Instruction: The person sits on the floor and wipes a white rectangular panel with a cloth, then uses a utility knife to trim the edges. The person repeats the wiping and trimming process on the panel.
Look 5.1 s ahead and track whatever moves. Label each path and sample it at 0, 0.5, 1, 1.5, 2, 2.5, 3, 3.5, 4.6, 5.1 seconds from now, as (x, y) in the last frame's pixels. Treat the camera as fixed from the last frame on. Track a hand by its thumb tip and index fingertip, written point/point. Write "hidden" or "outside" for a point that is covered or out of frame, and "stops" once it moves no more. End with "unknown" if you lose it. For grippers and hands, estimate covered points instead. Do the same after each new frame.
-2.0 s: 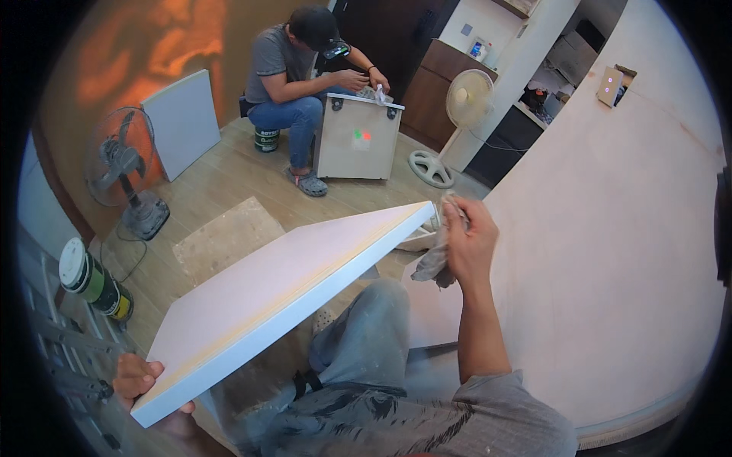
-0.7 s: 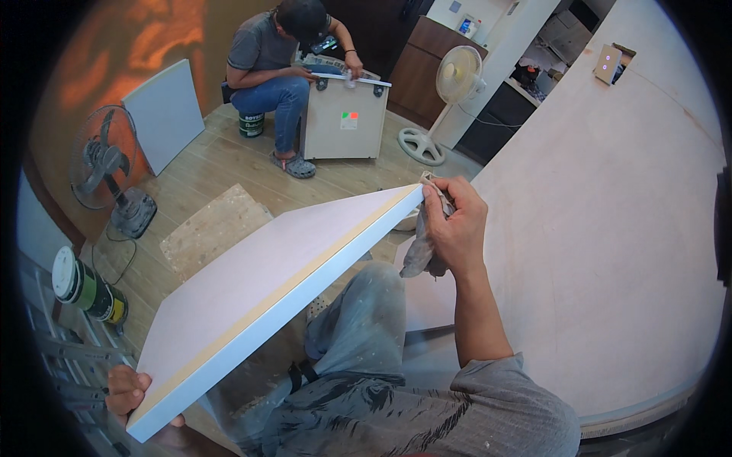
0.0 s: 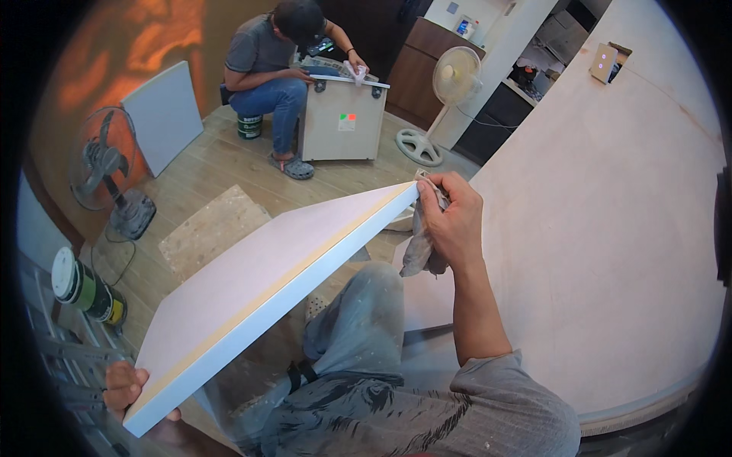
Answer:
white rectangular panel: (267, 286) (272, 282) (270, 283) (270, 288) (264, 290) (269, 287) (210, 283) (199, 259) (183, 226) (187, 199)
grey wiping cloth: (422, 231) (429, 218) (427, 233) (418, 248) (402, 260) (431, 235) (345, 249) (106, 328) (380, 211) (325, 209)
left hand: (176, 411)/(138, 390) (180, 409)/(138, 387) (181, 415)/(138, 391) (194, 418)/(141, 392) (190, 417)/(139, 391) (188, 418)/(143, 391) (159, 380)/(113, 357) (129, 335)/(99, 327) (80, 289)/(58, 272) (42, 276)/(47, 238)
right hand: (423, 186)/(426, 184) (438, 171)/(439, 170) (434, 199)/(434, 192) (430, 203)/(431, 195) (417, 215)/(417, 207) (444, 194)/(443, 188) (347, 221)/(346, 207) (133, 355)/(121, 337) (386, 163)/(390, 154) (307, 179)/(312, 147)

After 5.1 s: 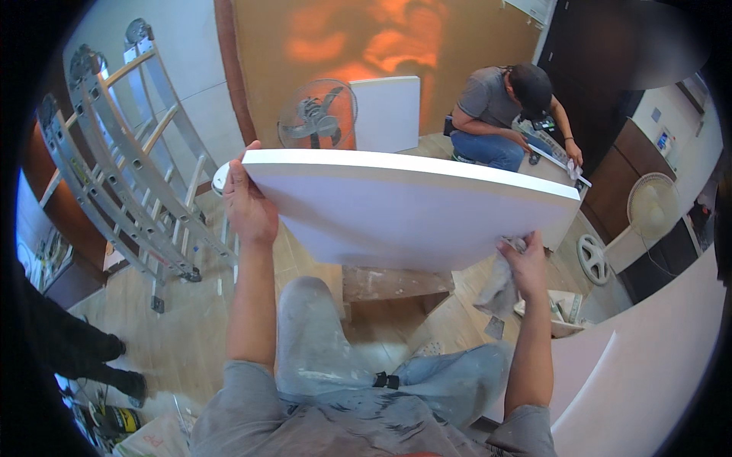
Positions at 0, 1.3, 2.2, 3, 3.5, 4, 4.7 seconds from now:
white rectangular panel: (406, 208) hidden (409, 232) (386, 115) (400, 144) (400, 139) (390, 127)
grey wiping cloth: (501, 280) (481, 253) (461, 416) (439, 423) (386, 293) (338, 248) (357, 219)
right hand: (501, 247)/(517, 222) (483, 251)/(485, 244) (468, 390)/(472, 384) (462, 400)/(468, 391) (390, 291)/(395, 287) (354, 249)/(360, 259) (370, 220)/(374, 232)

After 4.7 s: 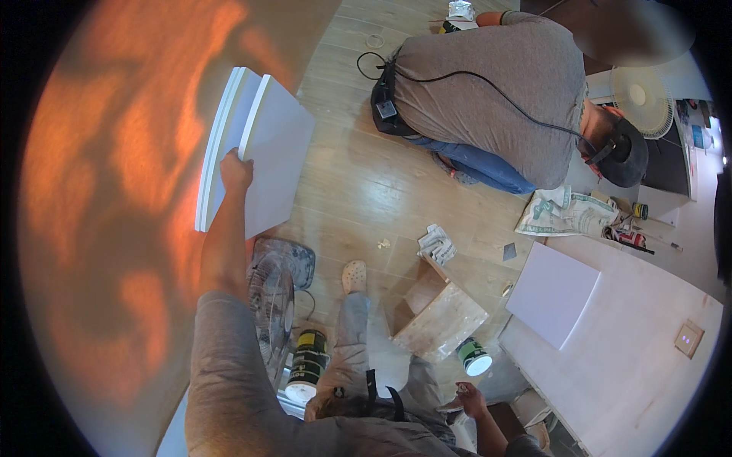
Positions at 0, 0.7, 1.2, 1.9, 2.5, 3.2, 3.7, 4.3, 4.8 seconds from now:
grey wiping cloth: (455, 402) (489, 389) (520, 390) (542, 394) (558, 351) (490, 328) (463, 347) (463, 367) (473, 376)
left hand: (250, 161)/(239, 152) (354, 281)/(350, 286) (400, 414)/(387, 414) (431, 446)/(416, 445) (492, 453)/(486, 453) (446, 378)/(442, 377) (460, 359)/(450, 341) (455, 381)/(451, 371) (451, 385)/(457, 389)
right hand: (458, 393)/(457, 385) (494, 383)/(492, 375) (525, 382)/(527, 374) (545, 388)/(547, 379) (552, 346)/(548, 338) (500, 320)/(491, 307) (476, 340)/(461, 330) (477, 359)/(469, 350) (486, 365)/(488, 368)

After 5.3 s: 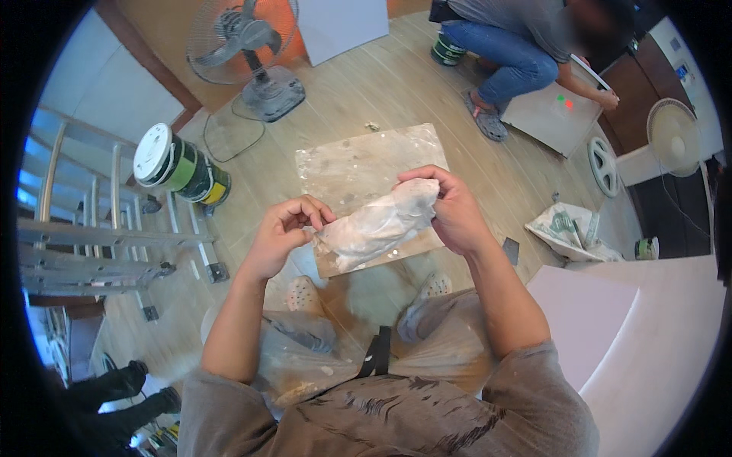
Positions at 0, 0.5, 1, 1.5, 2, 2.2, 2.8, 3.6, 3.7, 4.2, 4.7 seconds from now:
grey wiping cloth: (377, 223) (357, 195) (306, 173) (308, 177) (308, 165) (315, 166) (400, 216) (265, 192) (269, 195) (281, 201) (270, 178)
white rectangular panel: (583, 320) (583, 320) (557, 319) (557, 323) (554, 306) (563, 303) (617, 178) (401, 180) (395, 190) (386, 210) (384, 214)
left hand: (320, 238)/(321, 222) (343, 207)/(345, 186) (300, 183)/(308, 165) (303, 187)/(308, 169) (315, 182)/(319, 167) (323, 175)/(331, 163) (410, 200)/(418, 195) (249, 160)/(262, 160) (258, 163)/(271, 166) (278, 172)/(286, 178) (273, 156)/(274, 162)
right hand: (407, 203)/(398, 182) (382, 190)/(371, 164) (600, 321)/(616, 320) (592, 331)/(610, 331) (593, 308)/(599, 314) (598, 303)/(604, 305) unknown

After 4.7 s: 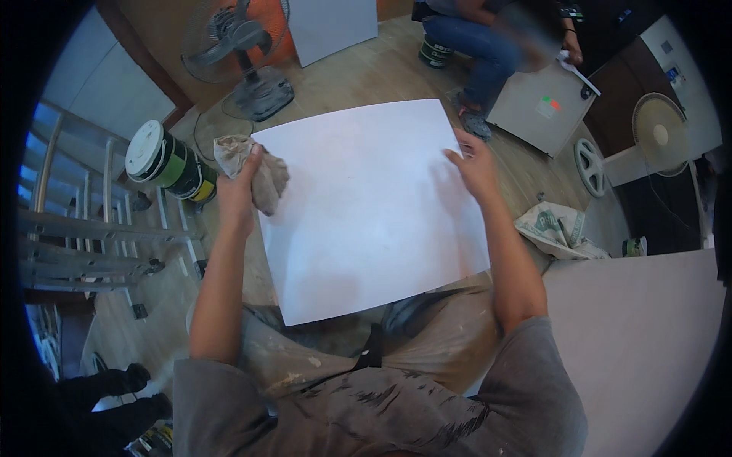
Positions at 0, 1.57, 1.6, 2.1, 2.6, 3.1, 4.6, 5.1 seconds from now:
grey wiping cloth: (257, 171) (322, 265) (333, 245) (397, 180) (383, 193) (378, 197) (442, 121) (274, 154)
left hand: (260, 150)/(261, 157) (256, 182)/(258, 177) (257, 180)/(258, 176) (267, 175)/(262, 172) (269, 176)/(261, 174) (269, 177)/(261, 173) (255, 189)/(267, 189) (243, 187)/(260, 188)
right hand: (442, 157)/(450, 137) (308, 272)/(293, 268) (326, 248)/(314, 240) (372, 180)/(368, 162) (370, 190)/(359, 176) (367, 197)/(357, 179) (426, 106)/(449, 97) (248, 165)/(251, 135)

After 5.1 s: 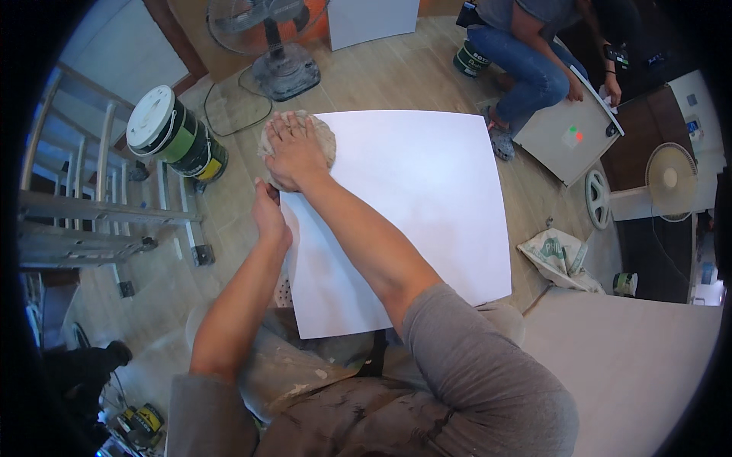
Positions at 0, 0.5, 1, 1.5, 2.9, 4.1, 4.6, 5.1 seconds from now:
grey wiping cloth: (297, 146) (442, 146) (322, 170) (371, 149) (481, 257) (486, 258) (476, 222) (469, 131)
left hand: (259, 179)/(275, 180) (242, 150)/(248, 144) (257, 124)/(271, 116) (279, 129)/(295, 122) (312, 208)/(305, 191) (305, 207)/(302, 185) (326, 221)/(313, 194) (329, 228)/(315, 199)
right hand: (268, 154)/(274, 121) (417, 136)/(436, 115) (297, 178)/(302, 143) (340, 146)/(354, 116) (452, 250)/(470, 221) (464, 244)/(491, 228) (449, 212)/(475, 188) (449, 119)/(467, 102)

